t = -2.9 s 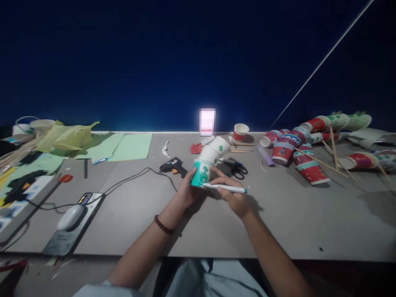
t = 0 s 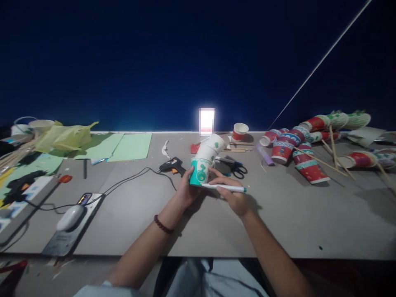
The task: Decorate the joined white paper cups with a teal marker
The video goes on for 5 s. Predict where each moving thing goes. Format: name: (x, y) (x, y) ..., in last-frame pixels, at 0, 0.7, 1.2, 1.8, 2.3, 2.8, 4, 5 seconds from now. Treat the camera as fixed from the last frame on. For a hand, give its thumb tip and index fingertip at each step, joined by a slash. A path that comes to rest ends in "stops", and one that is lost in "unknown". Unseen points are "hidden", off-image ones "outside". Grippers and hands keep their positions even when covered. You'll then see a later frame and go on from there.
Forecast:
right hand: (215, 186)/(209, 186) (215, 187)/(209, 186) (216, 184)/(210, 183) (217, 184)/(210, 183) (216, 186)/(210, 186) (216, 186)/(210, 186) (217, 184)/(210, 183) (220, 181)/(215, 180)

